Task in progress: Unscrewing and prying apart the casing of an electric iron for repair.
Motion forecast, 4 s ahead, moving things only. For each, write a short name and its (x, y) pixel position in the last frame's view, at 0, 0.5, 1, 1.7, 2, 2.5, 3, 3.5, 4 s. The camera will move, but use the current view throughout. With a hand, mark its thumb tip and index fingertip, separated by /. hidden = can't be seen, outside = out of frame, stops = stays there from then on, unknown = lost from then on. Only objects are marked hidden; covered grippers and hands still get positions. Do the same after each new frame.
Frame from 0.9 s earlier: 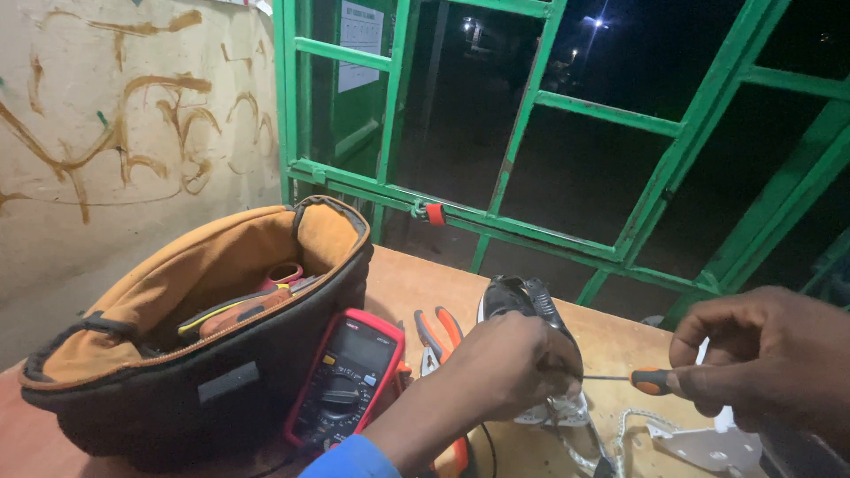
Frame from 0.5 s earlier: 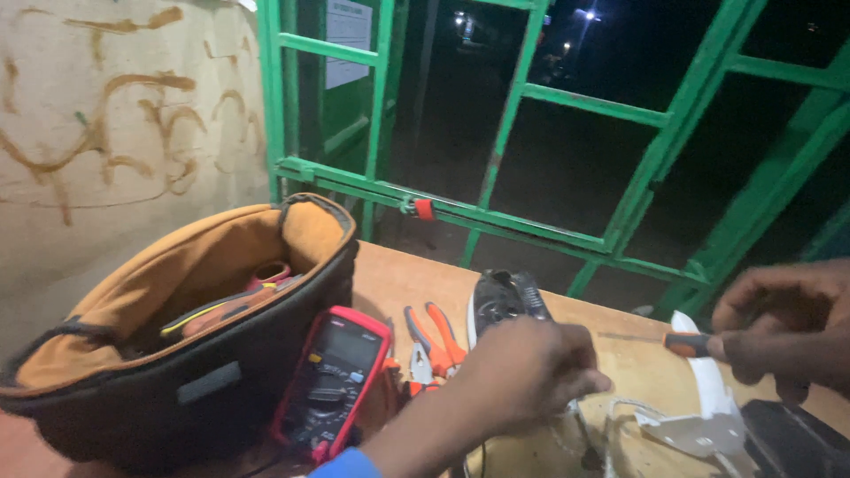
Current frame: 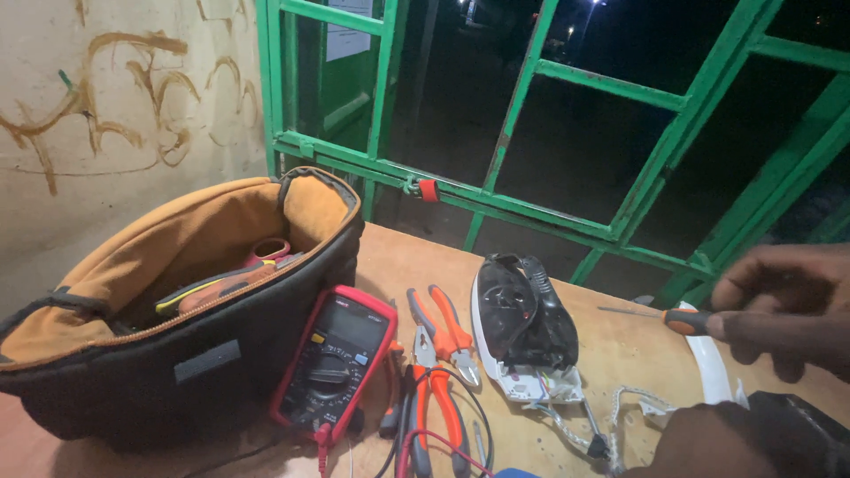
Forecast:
orange and black screwdriver: (688, 321) (616, 358) (555, 346) (630, 349) (646, 343) (648, 343) (646, 341) (650, 340) (654, 324)
right hand: (702, 322)/(713, 314) (607, 356)/(632, 356) (542, 361)/(561, 353) (625, 346)/(648, 354) (648, 340)/(662, 349) (632, 344)/(664, 353) (632, 342)/(658, 350) (640, 334)/(658, 349) (665, 311)/(668, 331)

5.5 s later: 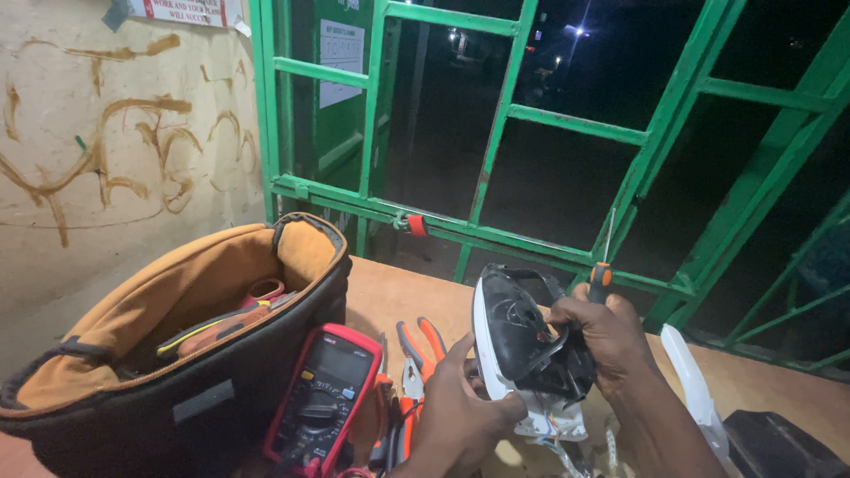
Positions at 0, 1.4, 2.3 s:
orange and black screwdriver: (600, 275) (678, 276) (684, 300)
black and white electric iron: (531, 348) (557, 361) (544, 285)
left hand: (518, 398)/(514, 344) (479, 419)/(506, 340) (495, 297)/(476, 277)
right hand: (551, 314)/(587, 306) (627, 272)/(634, 279) (646, 292)/(647, 288)

